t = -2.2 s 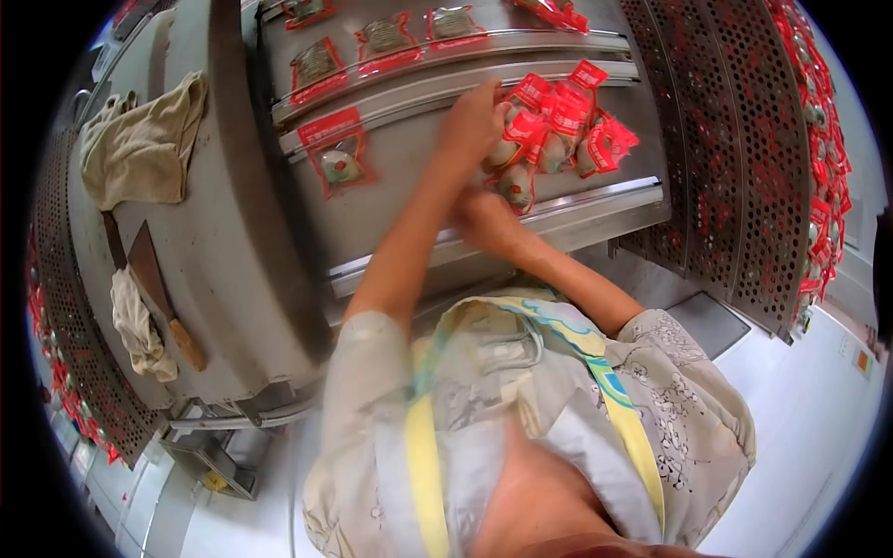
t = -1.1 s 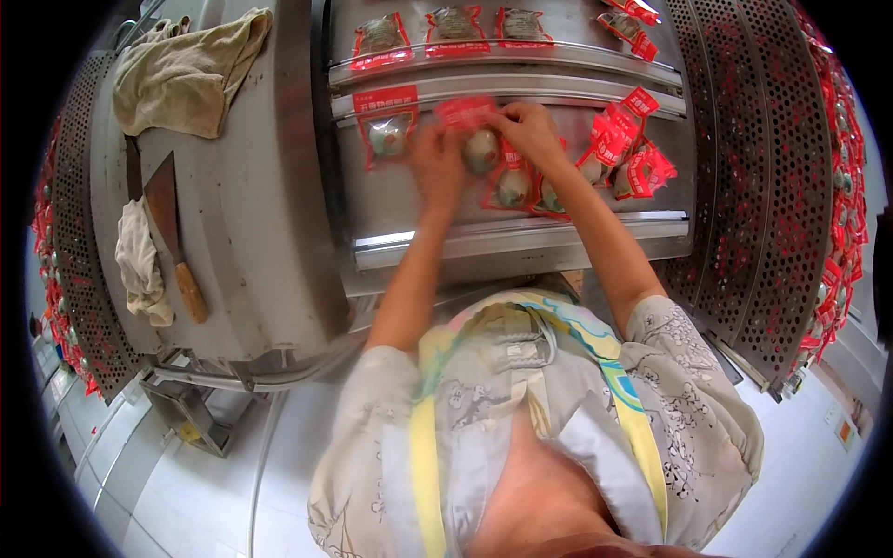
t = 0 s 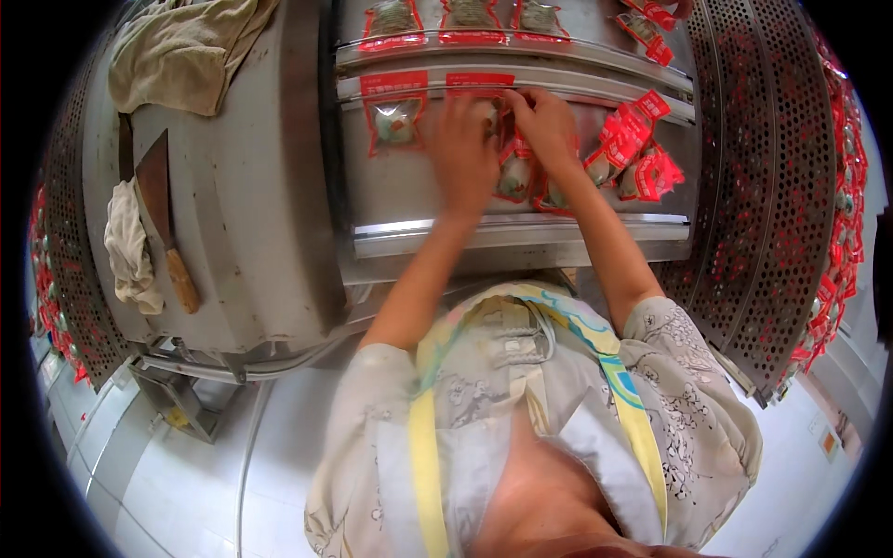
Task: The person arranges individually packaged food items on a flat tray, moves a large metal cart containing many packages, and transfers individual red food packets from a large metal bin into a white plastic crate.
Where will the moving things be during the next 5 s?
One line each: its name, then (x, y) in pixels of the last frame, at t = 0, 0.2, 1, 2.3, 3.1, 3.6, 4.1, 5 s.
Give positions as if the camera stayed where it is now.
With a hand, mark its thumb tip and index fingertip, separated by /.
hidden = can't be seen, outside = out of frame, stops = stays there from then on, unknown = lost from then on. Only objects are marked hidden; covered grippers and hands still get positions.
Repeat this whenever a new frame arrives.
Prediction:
red egg packet: (515, 173) (515, 173) (493, 195) (401, 186) (406, 206) stops
red egg packet: (555, 191) (555, 191) (555, 191) (555, 191) (553, 193) (521, 219) (524, 220) (479, 190)
left hand: (490, 135)/(485, 108) (486, 137)/(493, 117) (470, 172)/(483, 200) (377, 215)/(367, 205) (397, 249)/(397, 243) (483, 211)/(478, 224) (506, 223)/(499, 228) (448, 201)/(435, 172)
right hand: (508, 98)/(510, 106) (504, 83)/(515, 75) (504, 210)/(512, 195) (428, 208)/(443, 202) (544, 127)/(562, 115) (518, 236)/(528, 229) (527, 220)/(522, 237) (501, 207)/(506, 200)

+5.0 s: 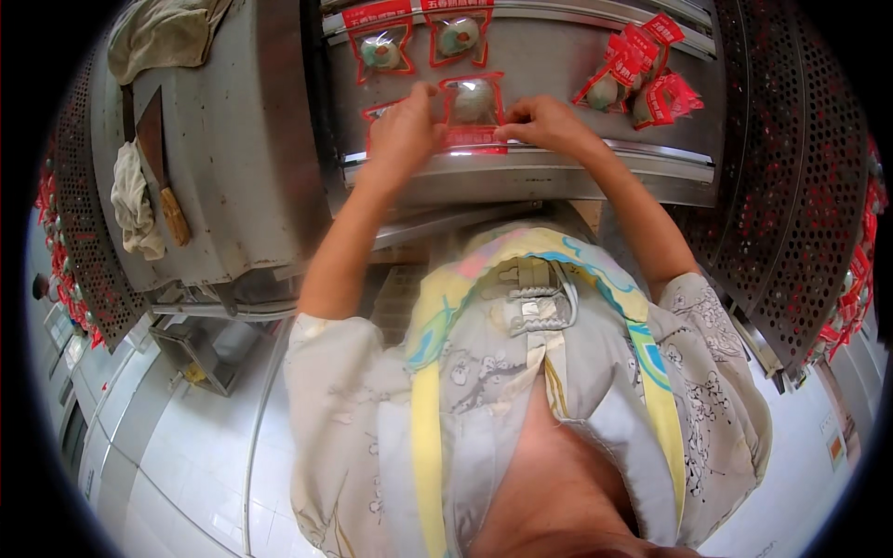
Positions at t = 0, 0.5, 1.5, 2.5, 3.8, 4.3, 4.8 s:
red egg packet: (607, 86) (606, 86) (563, 126) (545, 94) (545, 126) stops
red egg packet: (635, 56) (635, 56) (635, 56) (635, 56) (635, 56) (571, 33) (537, 56)
left hand: (444, 126)/(430, 98) (453, 154)/(451, 138) (559, 132)/(554, 144) (518, 123)/(518, 93) (599, 80)/(595, 63) (537, 28)/(540, 31) (507, 44)/(510, 54)
right hand: (503, 133)/(509, 127) (600, 62)/(623, 50) (592, 109)/(589, 138) (566, 112)/(571, 110) (586, 127)/(585, 122) (593, 69)/(613, 42) (555, 44)/(560, 52)

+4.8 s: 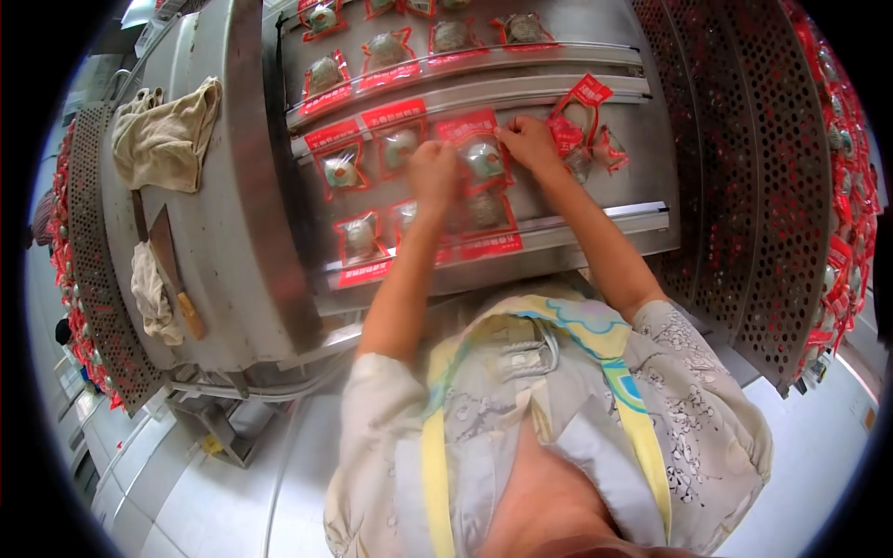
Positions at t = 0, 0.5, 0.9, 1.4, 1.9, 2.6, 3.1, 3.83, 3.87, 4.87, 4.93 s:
red egg packet: (476, 149) (476, 130) (468, 109) (468, 126) stops
red egg packet: (580, 107) (580, 107) (580, 107) (583, 112) (563, 107) (537, 140) (536, 114) (538, 104) (540, 105) (534, 115) (534, 115)
red egg packet: (608, 151) (608, 151) (608, 151) (608, 151) (608, 151) (608, 151) (608, 151) (612, 154) (612, 155) (608, 129) (607, 127)
left hand: (449, 142)/(454, 151) (461, 130)/(453, 125) (479, 153)/(485, 127) (561, 105)/(556, 84) (558, 115)/(547, 95) (507, 128)/(512, 141) (543, 126)/(520, 104) (535, 84)/(536, 65) (535, 83)/(536, 63) (590, 127)/(584, 132) (588, 122)/(583, 132)
right hand: (495, 129)/(502, 135) (503, 110)/(505, 117) (488, 94)/(492, 76) (598, 111)/(598, 112) (579, 114)/(572, 120) (560, 126)/(562, 130) (559, 105)/(553, 114) (605, 176)/(615, 138) (603, 176)/(615, 136) (620, 130)/(613, 131) (620, 128)/(613, 129)

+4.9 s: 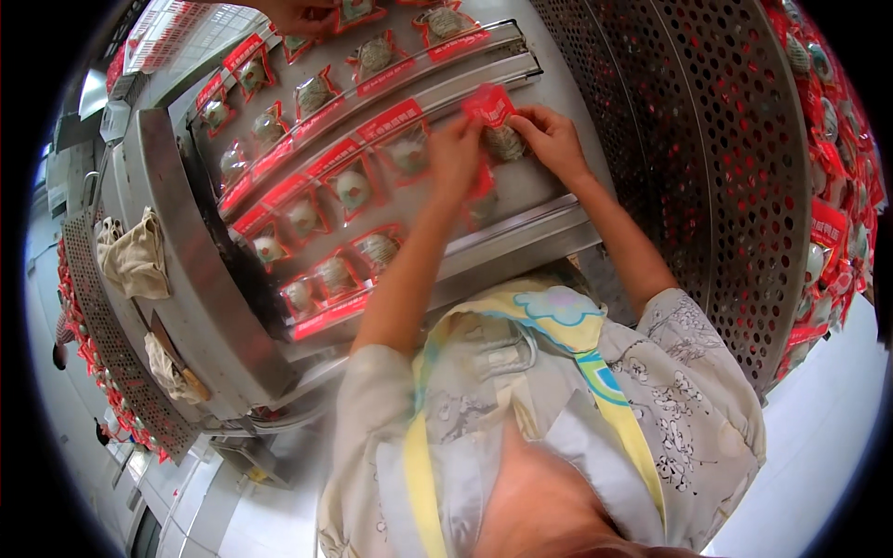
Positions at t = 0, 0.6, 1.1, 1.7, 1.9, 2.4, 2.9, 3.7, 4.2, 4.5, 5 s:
red egg packet: (497, 124) (491, 116) (475, 116) stops
red egg packet: (481, 197) (481, 197) (461, 207) (497, 218) (492, 217) (467, 201) (452, 206) (442, 235) hidden hidden hidden
left hand: (479, 124)/(481, 134) (468, 129)/(473, 136) (467, 216)/(458, 197) (485, 234)/(488, 239) (499, 224)/(508, 234) (458, 230)/(452, 224) (439, 232)/(420, 211) (460, 264)/(479, 248) (457, 227)/(474, 211) (456, 207)/(473, 191) (519, 307)/(538, 294)
right hand: (516, 119)/(511, 121) (502, 100)/(508, 107) (475, 78)/(484, 61) (515, 196)/(527, 208) (511, 210)/(522, 221) (496, 201)/(505, 206) (483, 211)/(497, 204) (522, 272)/(527, 262) (503, 400)/(504, 395) (520, 487)/(521, 486) (499, 491)/(497, 491)

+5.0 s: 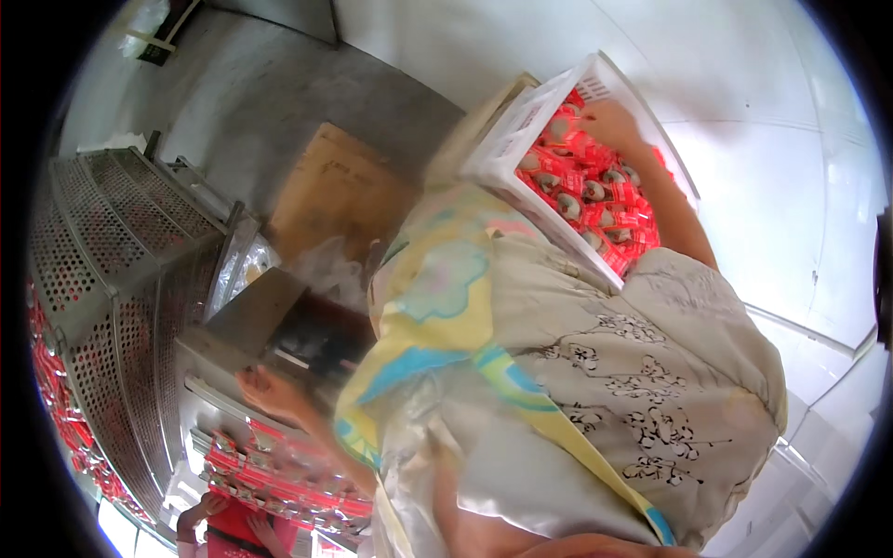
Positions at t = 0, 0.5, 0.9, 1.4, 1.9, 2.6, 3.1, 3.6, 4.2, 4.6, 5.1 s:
red egg packet: (565, 128) (221, 293) (225, 415) (224, 431) (228, 408) (232, 411) (230, 405) (228, 418) stops
steel vacuum sealer lid with handle: (420, 541) (420, 541) (420, 541) (420, 541) (420, 541) (420, 541) (420, 541) (420, 541) (420, 541) (420, 541) (490, 535)
left hand: (259, 367)/(238, 371) (261, 292)/(281, 270) (237, 406)/(236, 402) (231, 429)/(232, 424) (244, 405)/(248, 415) (251, 403)/(253, 417) (251, 411)/(257, 423) (231, 395)/(223, 400) (318, 376)/(310, 385) (389, 395)/(383, 404) (459, 391)/(455, 397)
right hand: (577, 122)/(582, 119) (236, 258)/(250, 250) (207, 388)/(220, 384) (213, 404)/(216, 398) (221, 387)/(216, 380) (225, 391)/(222, 388) (223, 390)/(218, 382) (221, 397)/(215, 390) (264, 419)/(262, 426) (298, 432)/(296, 436) (529, 505)/(527, 516)

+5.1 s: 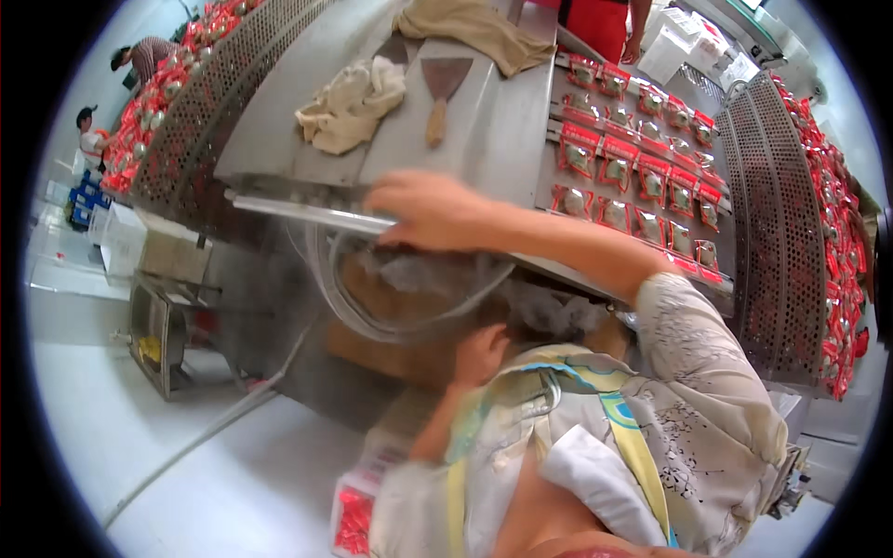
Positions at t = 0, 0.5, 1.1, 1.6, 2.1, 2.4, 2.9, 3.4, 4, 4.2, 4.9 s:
steel vacuum sealer lid with handle: (412, 119) (418, 98) (539, 70) (641, 153) (645, 184) (634, 186) (620, 163) (619, 154) stops
bunch of sealed red egg packets: hidden hidden hidden hidden (296, 161) (296, 161) (296, 161) (296, 161) (315, 162) (329, 155) (301, 136)
bunch of sealed red egg packets: hidden hidden hidden hidden (403, 173) (403, 173) (403, 173) (403, 173) (394, 163) (391, 148) (355, 146)
left hand: (505, 343)/(503, 329) (415, 352)/(403, 340) (349, 209)/(310, 147) (569, 243)/(575, 241) (612, 294)/(613, 297) (614, 302)/(613, 301) (547, 315)/(546, 266) (314, 248)/(296, 226) (318, 156)/(305, 140) (329, 152)/(323, 144) (298, 101)/(319, 111)
right hand: (393, 238)/(383, 204) (356, 242)/(357, 233) (489, 262)/(490, 216) (713, 307)/(715, 293) (680, 331)/(689, 320) (686, 331)/(690, 324) (659, 319)/(669, 295) (412, 221)/(421, 188) (381, 164)/(413, 150) (380, 142)/(407, 138) (351, 121)/(344, 126)

